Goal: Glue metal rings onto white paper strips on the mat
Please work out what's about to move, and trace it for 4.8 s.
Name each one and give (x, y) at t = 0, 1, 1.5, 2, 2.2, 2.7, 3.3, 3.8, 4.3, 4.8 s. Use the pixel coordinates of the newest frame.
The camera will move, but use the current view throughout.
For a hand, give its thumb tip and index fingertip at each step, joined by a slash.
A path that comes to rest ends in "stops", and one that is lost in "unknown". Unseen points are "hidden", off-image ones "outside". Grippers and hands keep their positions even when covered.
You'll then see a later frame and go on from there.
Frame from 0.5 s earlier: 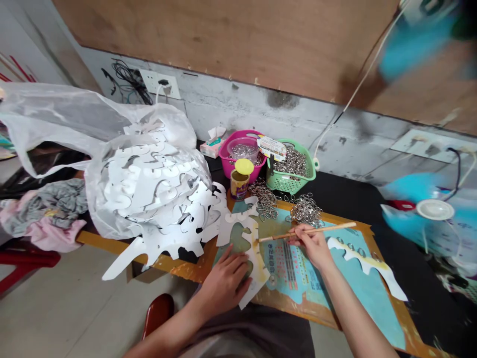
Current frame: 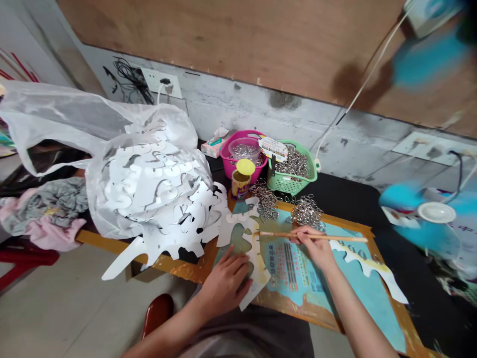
wooden glue brush: (310, 237) (286, 162) (304, 186) (310, 233) (314, 236) (313, 242) (318, 246) (326, 246) stops
left hand: (249, 279)/(252, 273) (247, 280)/(252, 263) (245, 279)/(252, 261) (246, 271)/(253, 247) (248, 270)/(256, 243) (250, 271)/(257, 253) stops
right hand: (298, 233)/(294, 234) (260, 164)/(268, 171) (296, 179)/(299, 187) (306, 229)/(302, 231) (305, 232)/(301, 235) (307, 235)/(302, 239) (306, 239)/(300, 242) (308, 237)/(302, 238) (306, 239)/(301, 236) (300, 239)/(294, 235)

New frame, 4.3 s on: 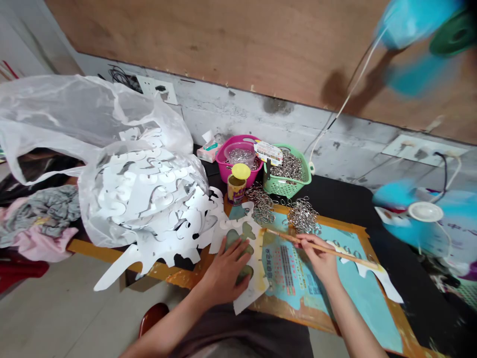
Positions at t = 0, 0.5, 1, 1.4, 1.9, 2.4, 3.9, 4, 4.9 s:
wooden glue brush: (320, 249) (319, 249) (317, 254) (326, 258) (354, 269) (436, 311) outside outside outside
white notched paper strip: (257, 259) (257, 258) (257, 258) (257, 258) (258, 258) (271, 247) (368, 251) stops
white notched paper strip with rings: (367, 266) (367, 266) (367, 266) (367, 266) (367, 266) (367, 266) (401, 319) (397, 317) (391, 323)
left hand: (244, 276)/(254, 257) (245, 276)/(253, 258) (245, 276)/(254, 258) (245, 276)/(254, 258) (250, 309)/(247, 293) (285, 285)/(284, 291) (340, 280)/(347, 268) (340, 281)/(348, 269) (341, 312)/(341, 289)
right hand: (302, 242)/(297, 238) (297, 242)/(290, 238) (300, 248)/(293, 244) (307, 249)/(301, 245) (343, 259)/(346, 243) (406, 296)/(413, 295) outside outside/(457, 357) (430, 346)/(449, 342)

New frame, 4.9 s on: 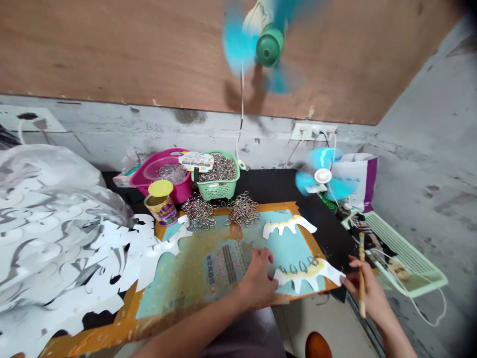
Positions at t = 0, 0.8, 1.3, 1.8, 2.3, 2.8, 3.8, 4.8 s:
wooden glue brush: (362, 274) (325, 223) (353, 246) (348, 249) (328, 235) (334, 243) (338, 250) (351, 258)
white notched paper strip: (290, 224) (290, 224) (290, 224) (290, 224) (285, 220) (291, 229) (297, 237) (297, 241)
left hand: (276, 285)/(273, 265) (273, 220)/(270, 215) (268, 206)/(269, 207) (275, 213)/(273, 211) (264, 228)/(262, 221) (261, 239)/(265, 237) (266, 243)/(272, 237) (250, 217)/(251, 219)
right hand: (341, 276)/(351, 266) (315, 228)/(319, 223) (347, 240)/(347, 236) (337, 244)/(328, 227) (310, 231)/(309, 230) (317, 240)/(313, 240) (323, 250)/(318, 248) (335, 252)/(328, 248)

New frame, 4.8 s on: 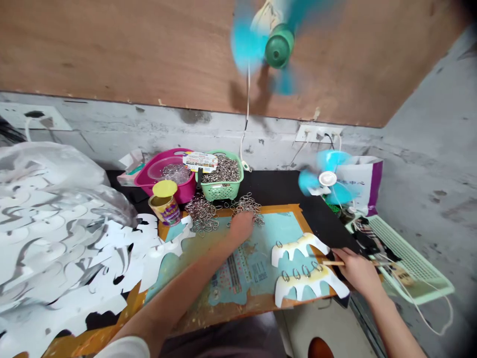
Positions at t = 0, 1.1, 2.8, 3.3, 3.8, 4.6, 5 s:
wooden glue brush: (356, 264) (365, 271) (368, 272) (386, 280) (392, 285) (368, 259) (376, 257)
left hand: (254, 220)/(255, 221) (233, 219)/(236, 219) unknown
right hand: (339, 257)/(332, 252) (347, 260)/(341, 254) (343, 259)/(338, 254) (367, 263)/(360, 254) (374, 267)/(364, 259) (347, 249)/(341, 239) (376, 243)/(357, 244)

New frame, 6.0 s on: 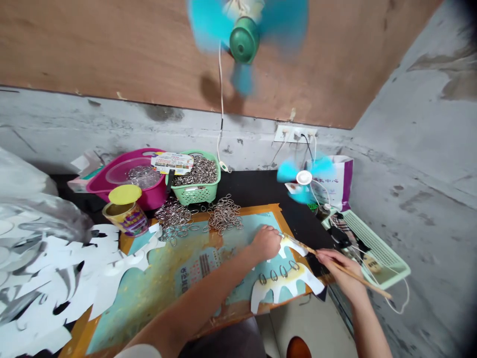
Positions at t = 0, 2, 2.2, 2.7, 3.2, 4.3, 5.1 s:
wooden glue brush: (335, 266) (345, 289) (331, 283) (326, 282) (330, 284) (303, 261) (123, 199)
white notched paper strip: (128, 263) (128, 263) (128, 263) (128, 263) (128, 263) (143, 251) (172, 277)
right hand: (322, 257)/(320, 254) (316, 271)/(313, 273) (313, 270)/(310, 272) (311, 270)/(308, 274) (313, 272)/(310, 274) (298, 258)/(299, 253) (95, 206)/(107, 211)

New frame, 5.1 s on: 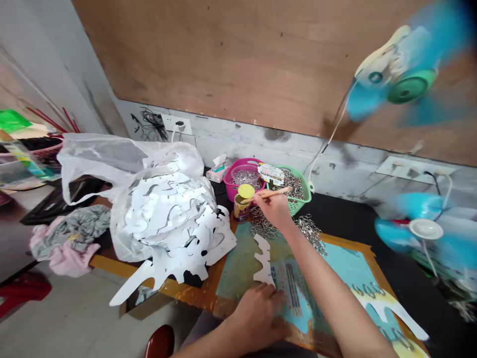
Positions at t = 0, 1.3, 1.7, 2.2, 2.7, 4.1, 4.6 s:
wooden glue brush: (267, 195) (320, 276) (309, 315) (301, 323) (303, 339) (301, 230) (319, 259)
white notched paper strip: (265, 266) (269, 280) stops
left hand: (286, 332)/(284, 303) (262, 279)/(265, 264) (263, 279)/(264, 266) (259, 277)/(263, 266) stops
right hand: (254, 195)/(254, 200) (303, 266)/(300, 262) (293, 292)/(284, 286) (289, 314)/(285, 293) (305, 344)/(289, 335) (299, 223)/(300, 226) (301, 254)/(299, 256)

